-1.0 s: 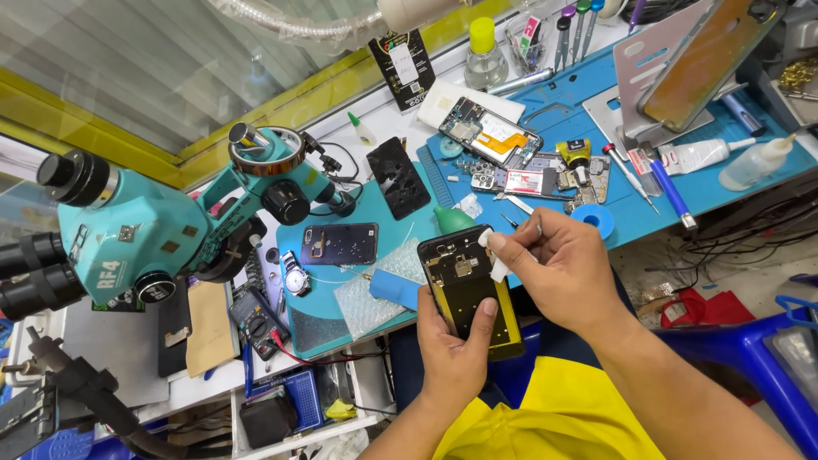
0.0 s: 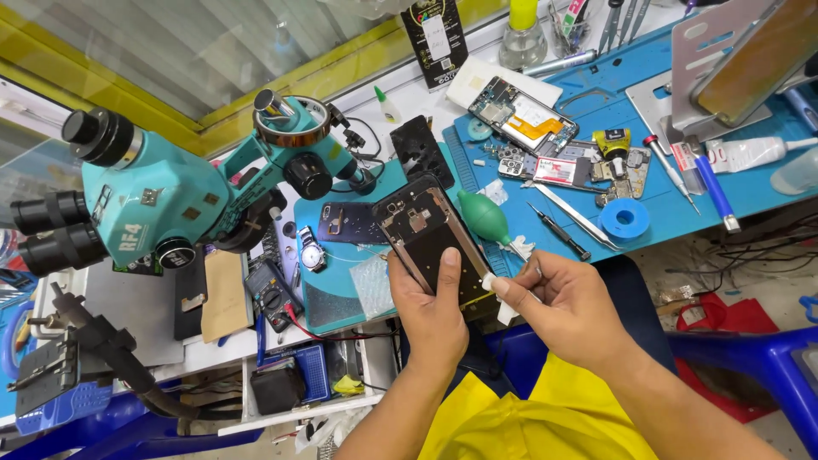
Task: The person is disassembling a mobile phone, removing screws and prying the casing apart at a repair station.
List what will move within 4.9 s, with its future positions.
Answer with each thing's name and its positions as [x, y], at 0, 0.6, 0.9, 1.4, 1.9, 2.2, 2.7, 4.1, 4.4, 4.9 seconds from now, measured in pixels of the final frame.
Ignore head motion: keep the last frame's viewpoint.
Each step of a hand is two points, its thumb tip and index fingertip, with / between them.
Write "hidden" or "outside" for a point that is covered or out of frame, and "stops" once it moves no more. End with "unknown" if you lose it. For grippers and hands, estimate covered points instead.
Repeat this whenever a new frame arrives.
black phone frame: [437, 248] [430, 243] [412, 231] [401, 233] [402, 239] [409, 244] [417, 223] [460, 279] [464, 279] [470, 287]
small white wipe: [500, 299] [500, 303] [523, 311] [470, 286] [476, 251] [481, 254] [471, 292] [494, 284] [494, 279] [502, 274]
left hand: [449, 245]/[433, 241] [443, 239]/[426, 233] [406, 233]/[381, 209] [414, 246]/[368, 220] [421, 251]/[371, 224] [425, 253]/[377, 226] [443, 231]/[387, 206] [456, 240]/[442, 244] [457, 237]/[443, 241] [476, 239]/[461, 258]
right hand: [507, 286]/[520, 300] [504, 286]/[518, 302] [523, 298]/[540, 315] [475, 267]/[489, 284] [480, 243]/[495, 267] [486, 246]/[503, 271] [479, 281]/[495, 297] [492, 274]/[516, 284] [490, 271]/[514, 284] [502, 262]/[517, 270]

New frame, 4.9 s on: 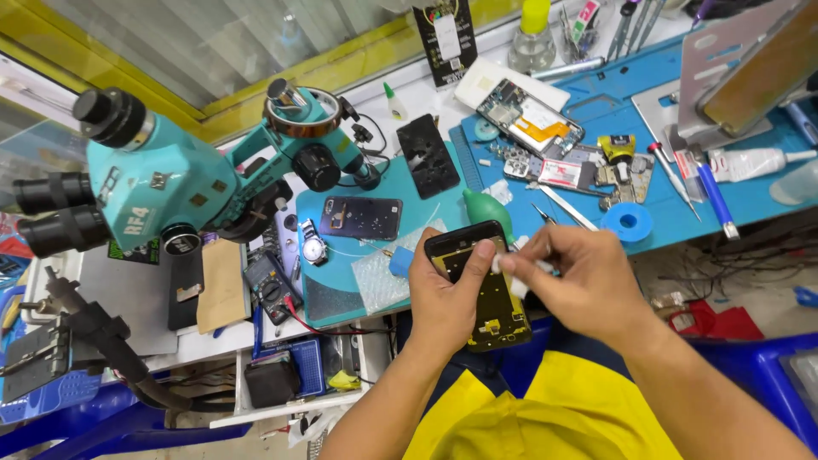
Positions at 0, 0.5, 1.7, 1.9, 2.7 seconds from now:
black phone frame: [478, 287] [469, 281] [489, 306] [507, 326] [462, 283]
small white wipe: [510, 276] [505, 293] [519, 263] [493, 272] [510, 288]
left hand: [486, 240]/[470, 258] [466, 224]/[456, 243] [513, 272]/[481, 280] [532, 293]/[512, 277] [454, 241]/[437, 236]
right hand: [510, 264]/[525, 273] [504, 273]/[514, 281] [519, 244]/[533, 255] [495, 269]/[533, 279] [507, 272]/[522, 280]

